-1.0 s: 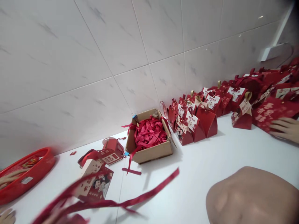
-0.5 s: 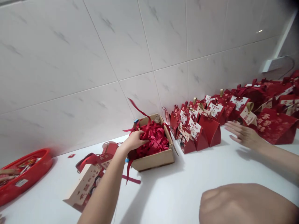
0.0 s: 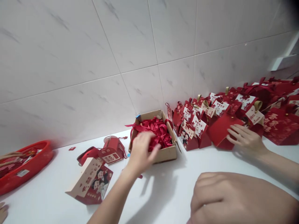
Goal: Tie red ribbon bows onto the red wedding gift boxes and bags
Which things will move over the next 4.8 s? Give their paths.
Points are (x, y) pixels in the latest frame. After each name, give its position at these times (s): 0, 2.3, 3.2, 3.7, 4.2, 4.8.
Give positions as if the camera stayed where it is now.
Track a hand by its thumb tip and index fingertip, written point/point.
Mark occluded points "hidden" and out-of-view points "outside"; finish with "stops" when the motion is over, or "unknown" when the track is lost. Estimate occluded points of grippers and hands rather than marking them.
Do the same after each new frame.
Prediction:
cardboard box of red ribbons: (154, 137) (157, 155) (156, 156) stops
left hand: (158, 142)/(156, 134) (157, 204)/(159, 207) (157, 203)/(158, 207) (155, 201)/(157, 205) stops
right hand: outside (140, 188)/(141, 181) (168, 133)/(165, 133) (166, 149)/(162, 144) (171, 154)/(167, 147) (164, 158)/(156, 152)

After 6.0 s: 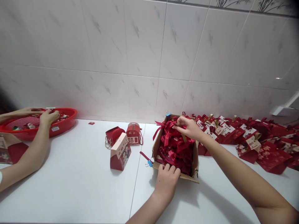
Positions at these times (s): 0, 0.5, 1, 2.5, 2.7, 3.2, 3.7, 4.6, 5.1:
cardboard box of red ribbons: (176, 147) (176, 148) (176, 151) (171, 134) stops
gold handle strap: hidden hidden hidden (202, 148) (201, 148) (189, 132) (191, 141) (190, 145) (198, 151)
short red handle strap: hidden hidden hidden (187, 131) (183, 133) (176, 125) hidden hidden hidden
left hand: (173, 173)/(176, 174) (173, 175)/(176, 177) (177, 179)/(176, 179) (177, 135)/(178, 134) (184, 132)/(183, 139) (172, 126)/(173, 131) (179, 135)/(183, 131) (176, 131)/(179, 133) (154, 135)/(149, 124)
right hand: (175, 128)/(179, 127) (179, 138)/(180, 138) (182, 145)/(184, 145) (190, 125)/(188, 126) (184, 129)/(184, 129) (181, 130)/(180, 130) (182, 134)/(180, 136) (180, 133)/(180, 134) (190, 141)/(191, 142)

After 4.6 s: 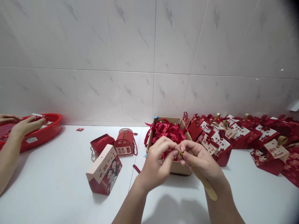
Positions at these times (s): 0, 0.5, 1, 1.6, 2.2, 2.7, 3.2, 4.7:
red bride-and-groom gift box: (105, 170) (105, 170) (112, 189) (160, 175) (168, 174) (168, 173) (167, 179) (172, 175)
gold handle strap: (201, 177) (218, 195) (221, 206) (206, 204) (193, 194) (192, 191) (192, 186) (199, 165)
left hand: (176, 150)/(180, 154) (141, 158)/(134, 141) (99, 170)/(75, 156) (154, 152)/(155, 156) (161, 157)/(165, 159) (161, 158)/(168, 159) (174, 168)/(162, 169) (178, 187)/(174, 196)
right hand: (182, 153)/(182, 153) (201, 172)/(203, 173) (199, 176)/(201, 179) (177, 164)/(178, 169) (175, 159)/(174, 162) (177, 158)/(175, 160) (174, 164)/(180, 163) (193, 157)/(193, 147)

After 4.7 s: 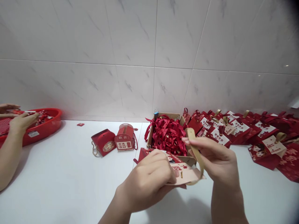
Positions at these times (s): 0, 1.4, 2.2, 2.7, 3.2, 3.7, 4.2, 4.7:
red bride-and-groom gift box: (172, 168) (163, 169) (165, 170) (165, 169) (165, 170) (165, 167) (163, 161) (157, 156)
gold handle strap: (199, 159) (202, 172) (201, 175) (200, 175) (201, 175) (205, 180) (203, 180) (200, 174)
left hand: (178, 179)/(173, 188) (173, 173)/(167, 179) (175, 175)/(167, 179) (177, 176)/(169, 176) (179, 179)/(170, 179) (171, 172)/(170, 178) (169, 171)/(176, 176) (170, 170)/(175, 178)
right hand: (193, 151)/(193, 141) (187, 165)/(180, 166) (187, 166)/(178, 168) (189, 166)/(180, 169) (188, 166)/(179, 168) (184, 169)/(182, 167) (183, 170)/(179, 168) (181, 163)/(177, 165)

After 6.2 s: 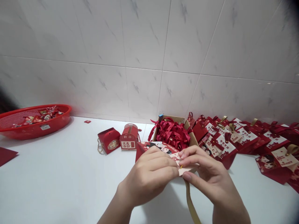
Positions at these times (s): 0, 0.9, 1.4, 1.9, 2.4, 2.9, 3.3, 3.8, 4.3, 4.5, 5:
red bride-and-groom gift box: (164, 156) (166, 157) (168, 171) (166, 173) (174, 179) (170, 173) (168, 173) (169, 175) (171, 181) (171, 172) (166, 162)
gold handle strap: (191, 203) (194, 190) (194, 154) (190, 169) (199, 172) (202, 190) (199, 187) (200, 195) (204, 196) (203, 192) (203, 204)
left hand: (175, 170)/(181, 178) (169, 160)/(167, 163) (172, 161)/(167, 160) (179, 179)/(174, 184) (180, 185)/(174, 190) (179, 179)/(176, 180) (177, 179)/(174, 179) (177, 177)/(175, 178) (177, 177)/(178, 177) (174, 172)/(175, 178) (177, 178)/(178, 185)
right hand: (184, 174)/(182, 169) (197, 165)/(198, 165) (197, 168)/(202, 153) (188, 162)/(177, 157) (181, 163)/(178, 161) (182, 177)/(179, 170) (180, 174)/(174, 168) (180, 180)/(175, 171) (184, 182)/(179, 170) (183, 177)/(179, 169) (190, 188)/(184, 179)

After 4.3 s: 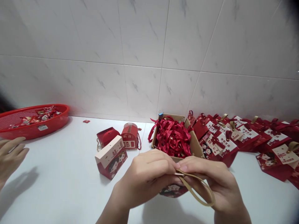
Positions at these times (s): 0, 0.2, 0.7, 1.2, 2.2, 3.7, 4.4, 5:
red bride-and-groom gift box: (173, 182) (173, 173) (168, 162) (166, 161) (173, 169) (169, 168) (172, 165) (169, 167)
gold handle strap: (208, 198) (207, 194) (208, 207) (208, 214) (221, 207) (210, 208) (207, 199) (202, 195)
left hand: (179, 179)/(181, 179) (176, 173)/(177, 179) (179, 179)/(181, 187) (183, 192)/(187, 203) (182, 187)/(186, 194) (183, 181)/(183, 191) (180, 177)/(176, 183) (177, 177)/(174, 183)
right hand: (186, 183)/(181, 171) (185, 178)/(181, 170) (193, 189)/(187, 181) (199, 199)/(189, 194) (201, 184)/(189, 179) (188, 192)/(188, 183) (192, 179)/(190, 171) (184, 181)/(181, 174)

